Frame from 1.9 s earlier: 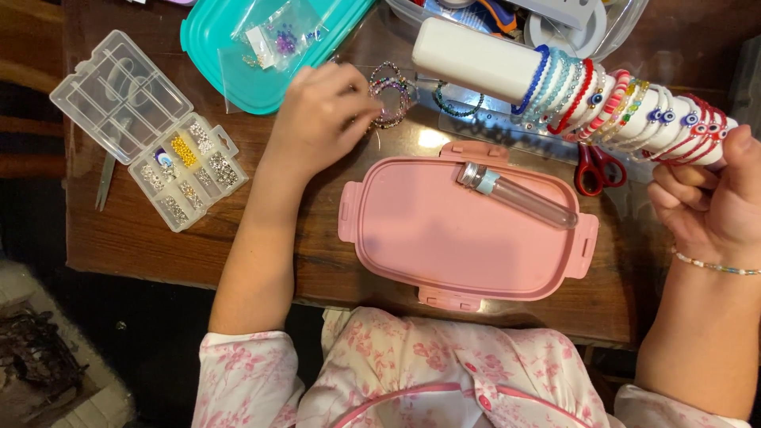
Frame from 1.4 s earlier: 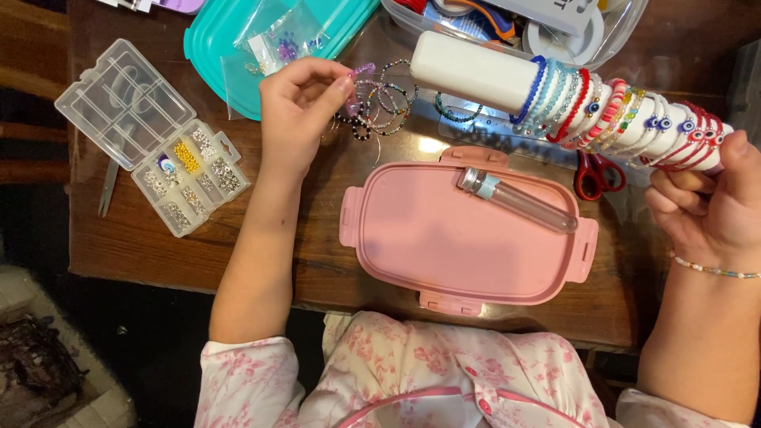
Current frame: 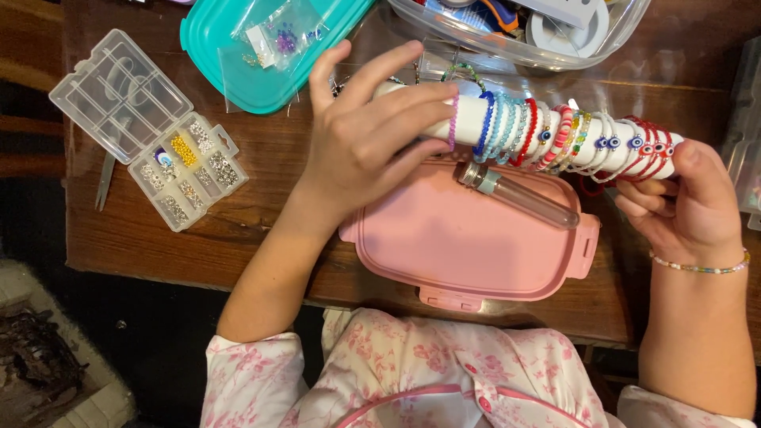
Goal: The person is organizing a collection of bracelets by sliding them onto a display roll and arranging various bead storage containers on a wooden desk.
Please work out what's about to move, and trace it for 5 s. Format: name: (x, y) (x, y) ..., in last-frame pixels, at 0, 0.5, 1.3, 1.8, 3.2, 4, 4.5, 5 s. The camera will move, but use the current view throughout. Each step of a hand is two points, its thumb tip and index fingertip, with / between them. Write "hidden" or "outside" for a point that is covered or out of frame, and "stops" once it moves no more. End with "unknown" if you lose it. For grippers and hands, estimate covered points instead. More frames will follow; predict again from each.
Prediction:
white bracelet display roll: (530, 128) (534, 133) (588, 96) (562, 116) (545, 138) (585, 100) (580, 104) (567, 111)
purple bead bracelet: (453, 120) (473, 126) (541, 82) (510, 106) (483, 133) (534, 86) (530, 90) (515, 98)
pale pink bead bracelet: hidden hidden hidden (372, 78) (469, 133) (521, 83) (517, 87) (501, 96)
green bead bracelet: (461, 78) (461, 78) (461, 78) (461, 78) (461, 78) (455, 105) (392, 78) (399, 82)
left hand: (452, 131)/(450, 110) (461, 145)/(463, 111) (364, 110)/(358, 109) (363, 88)/(371, 82) (463, 161)/(448, 131) (419, 100)/(418, 121) (386, 82)/(382, 80) (390, 88)/(388, 83)
right hand: (679, 148)/(660, 181) (683, 148)/(657, 174) (729, 139)/(738, 179) (730, 137)/(664, 136) (698, 147)/(637, 143) (754, 137)/(730, 169) (749, 139)/(713, 159) (738, 139)/(684, 140)

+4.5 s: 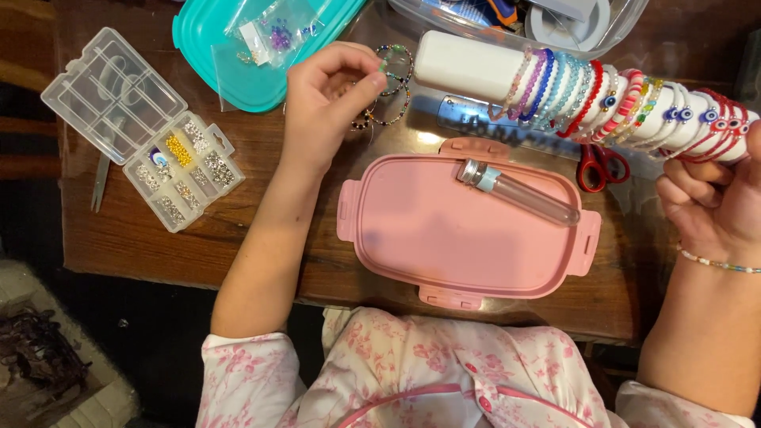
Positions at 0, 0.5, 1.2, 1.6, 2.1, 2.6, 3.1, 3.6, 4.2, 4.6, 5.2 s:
white bracelet display roll: (583, 97) (569, 105) (559, 115) (548, 127) (555, 118) (579, 99) (558, 116) (545, 127) (572, 107) (578, 106) (557, 124)
purple bead bracelet: (531, 83) (516, 91) (504, 104) (484, 118) (504, 108) (526, 86) (507, 109) (488, 122) (520, 96) (526, 93) (502, 118)
pale pink bead bracelet: (518, 81) (502, 90) (488, 103) (471, 117) (489, 106) (512, 84) (491, 107) (475, 121) (506, 95) (511, 91) (486, 117)
green bead bracelet: (390, 74) (397, 78) (423, 89) (441, 114) (474, 100) (497, 79) (477, 103) (461, 118) (491, 89) (496, 86) (473, 112)
multicolor bead bracelet: hidden hidden hidden hidden (385, 66) (387, 66) (423, 93) (446, 117) (481, 86) (485, 84) (463, 111)
multicolor bead bracelet: hidden hidden hidden hidden (383, 100) (383, 100) (383, 100) (383, 100) (383, 100) (400, 101) (415, 92)
left hand: (384, 77)/(380, 75) (388, 84)/(386, 79) (403, 98)/(418, 89) (443, 138)/(432, 113) (369, 76)/(364, 71) (378, 80)/(370, 81) (394, 105)/(409, 104) (441, 137)/(433, 122) (385, 116)/(379, 109) (396, 103)/(391, 103) (397, 115)/(409, 117)
right hand: (756, 132)/(719, 153) (745, 132)/(689, 134) (728, 136)/(663, 129) (704, 138)/(655, 154) (727, 135)/(665, 131) (740, 134)/(717, 164) (729, 135)/(660, 125) (707, 137)/(654, 147) (746, 133)/(691, 138) (751, 133)/(714, 155) (727, 138)/(660, 134)

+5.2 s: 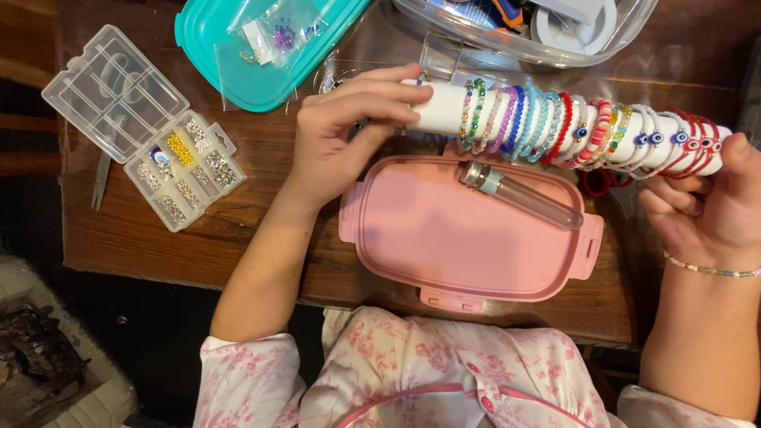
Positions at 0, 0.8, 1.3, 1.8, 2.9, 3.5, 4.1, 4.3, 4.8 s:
white bracelet display roll: (561, 126) (553, 138) (542, 137) (541, 138) (547, 132) (568, 118) (560, 121) stops
purple bead bracelet: (505, 119) (500, 134) (487, 134) (484, 135) (493, 126) (515, 107) (506, 113) (505, 117) (504, 119)
pale pink bead bracelet: (490, 118) (485, 133) (473, 133) (470, 133) (479, 125) (501, 105) (491, 112) (489, 115) (489, 118)
green bead bracelet: (477, 113) (470, 130) (459, 130) (456, 131) (465, 123) (486, 102) (476, 108) (476, 112) (475, 116)
multicolor bead bracelet: (466, 112) (459, 129) (449, 129) (445, 130) (455, 122) (474, 99) (466, 107) (465, 111) (464, 114)
multicolor bead bracelet: (421, 93) (411, 128) (422, 130) hidden (436, 121) (454, 98) (447, 107) (446, 112) (444, 116)
black and silver bead bracelet: (360, 114) (360, 114) (360, 114) (360, 114) (360, 114) (360, 114) (354, 73) (387, 116) (394, 115)
left hand: (401, 116)/(414, 117) (407, 148)/(407, 115) (431, 157)/(423, 128) (443, 161)/(436, 139) (407, 139)/(407, 76) (330, 69)/(331, 72) (358, 84)/(352, 83) (379, 99)/(376, 86) (402, 130)/(384, 114)
right hand: (733, 141)/(665, 137) (727, 141)/(660, 144) (707, 140)/(648, 150) (704, 143)/(642, 140) (713, 140)/(658, 151) (735, 139)/(693, 145) (731, 136)/(666, 129) (729, 134)/(664, 135) (733, 139)/(661, 131)

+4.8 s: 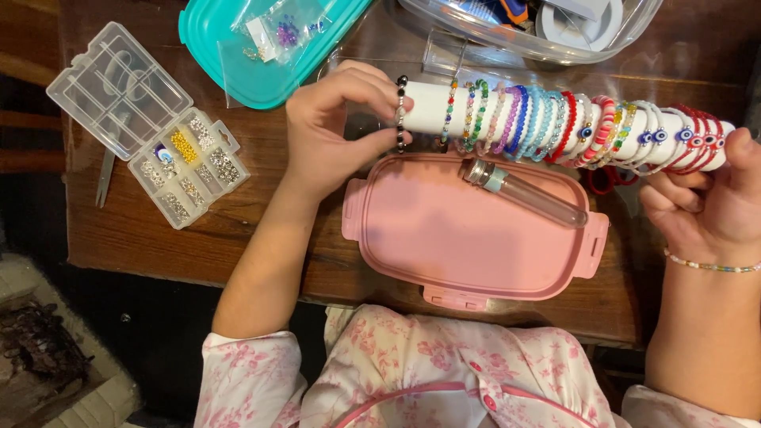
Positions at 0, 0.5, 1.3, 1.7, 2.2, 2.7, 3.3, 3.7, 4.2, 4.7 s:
white bracelet display roll: (564, 124) (558, 130) (554, 128) (559, 121) (553, 119) (535, 120) (530, 117) (522, 120) (522, 103) (512, 95)
purple bead bracelet: (509, 118) (504, 124) (499, 125) (507, 113) (503, 107) (484, 111) (481, 111) (474, 114) (470, 102) (466, 94)
pale pink bead bracelet: (493, 117) (488, 122) (485, 124) (493, 112) (488, 106) (471, 109) (467, 109) (462, 113) (456, 100) (453, 94)
green bead bracelet: (479, 114) (473, 120) (470, 121) (479, 110) (473, 104) (457, 107) (452, 108) (448, 110) (443, 99) (441, 92)
multicolor bead bracelet: (468, 113) (462, 119) (459, 120) (467, 108) (463, 103) (447, 106) (444, 106) (439, 109) (434, 98) (431, 92)
multicolor bead bracelet: (448, 114) (443, 118) (441, 119) (449, 107) (444, 100) (430, 104) (426, 106) (422, 106) (417, 96) (416, 90)
black and silver bead bracelet: (401, 113) (425, 116) (422, 117) (431, 106) (426, 101) (414, 104) (413, 108) (411, 110) (407, 102) (398, 98)
left hand: (407, 128)/(390, 112) (425, 142)/(422, 97) (427, 146)/(431, 109) (393, 106)/(397, 88) (394, 111)/(397, 76) (389, 102)/(395, 80) (388, 97)/(393, 87) (384, 93)/(390, 86) (378, 85)/(384, 83) (376, 75)/(385, 73)
right hand: (741, 137)/(668, 129) (730, 138)/(675, 151) (725, 139)/(654, 127) (734, 132)/(671, 135) (724, 131)/(661, 131) (696, 132)/(660, 157) (713, 127)/(688, 167) (681, 132)/(673, 172) (679, 130)/(675, 157) (638, 130)/(667, 81)

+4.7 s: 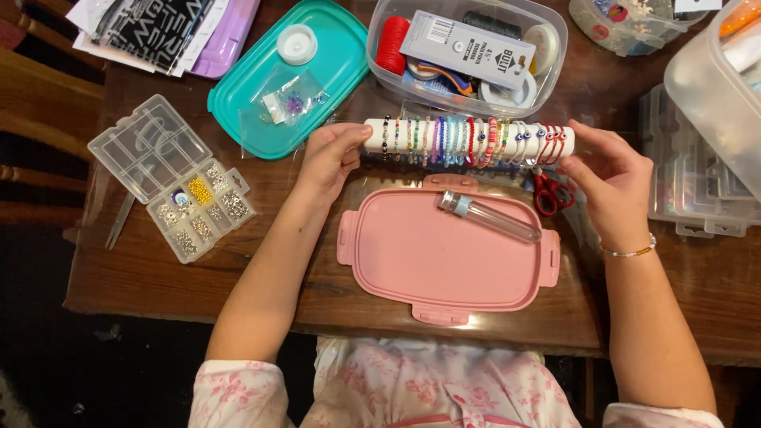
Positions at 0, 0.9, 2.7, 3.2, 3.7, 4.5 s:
white bracelet display roll: (468, 139) (453, 110) outside outside outside (673, 206)
purple bead bracelet: (435, 140) (416, 112) outside outside outside (628, 181)
pale pink bead bracelet: (426, 140) (403, 112) hidden hidden outside (618, 175)
green bead bracelet: (416, 139) (393, 112) outside outside outside (607, 167)
multicolor bead bracelet: (409, 139) (387, 111) hidden hidden hidden (597, 161)
multicolor bead bracelet: (397, 138) (373, 110) hidden hidden outside (585, 152)
black and silver bead bracelet: (385, 138) (361, 111) hidden hidden (752, 62) (575, 147)
left hand: (367, 129)/(373, 129) (340, 102)/(344, 98) unknown
right hand: (561, 158)/(572, 125) (548, 128)/(559, 96) outside outside outside outside

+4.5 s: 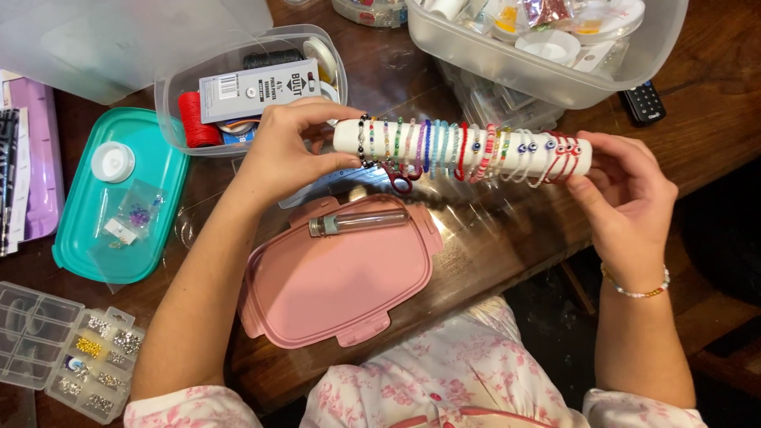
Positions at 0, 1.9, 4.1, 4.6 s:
white bracelet display roll: (463, 147) (324, 166) (297, 162) (314, 165)
purple bead bracelet: (420, 145) (275, 182) (257, 180) (272, 178)
pale pink bead bracelet: (409, 144) (263, 185) (245, 184) (261, 182)
green bead bracelet: (397, 143) (250, 188) (233, 190) (246, 185)
multicolor bead bracelet: (386, 141) (238, 192) (221, 194) (234, 189)
multicolor bead bracelet: (372, 140) (223, 197) (205, 199) (220, 194)
black and silver bead bracelet: (361, 140) (212, 200) (194, 204) (210, 198)
translucent tub of craft supplies: (547, 42) outside hidden hidden
stack of clear bead organizer boxes: (499, 105) (499, 105) (499, 105) (523, 31)
left hand: (359, 164)/(363, 119) (227, 215)/(199, 176) (213, 217)/(181, 185) (226, 215)/(195, 178)
right hand: (570, 174)/(587, 137) outside outside (528, 115)/(524, 25)

